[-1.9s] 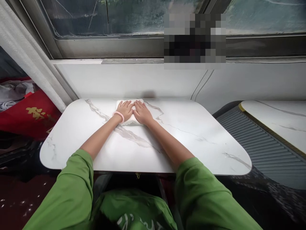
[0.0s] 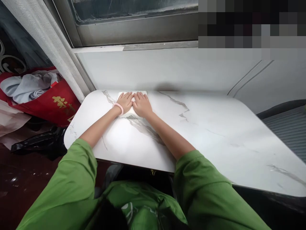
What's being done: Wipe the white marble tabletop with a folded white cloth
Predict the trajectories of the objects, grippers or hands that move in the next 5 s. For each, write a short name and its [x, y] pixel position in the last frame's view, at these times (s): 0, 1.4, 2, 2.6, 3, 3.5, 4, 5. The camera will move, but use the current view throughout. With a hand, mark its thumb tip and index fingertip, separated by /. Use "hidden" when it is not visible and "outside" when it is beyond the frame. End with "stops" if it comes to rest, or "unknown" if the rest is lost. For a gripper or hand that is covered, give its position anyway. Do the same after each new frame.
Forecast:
folded white cloth: [132, 105] [117, 103] [100, 127] [90, 123] [101, 101] [98, 108] [81, 144] [115, 108]
left hand: [131, 103]/[133, 96] [116, 98]/[119, 95] [97, 123]/[101, 115] [88, 119]/[91, 112] [101, 97]/[104, 93] [97, 104]/[100, 99] [77, 142]/[82, 129] [113, 106]/[116, 99]
right hand: [134, 103]/[134, 95] [117, 99]/[118, 93] [99, 122]/[101, 111] [88, 120]/[90, 109] [100, 97]/[103, 91] [96, 104]/[98, 96] [77, 144]/[78, 128] [116, 102]/[114, 97]

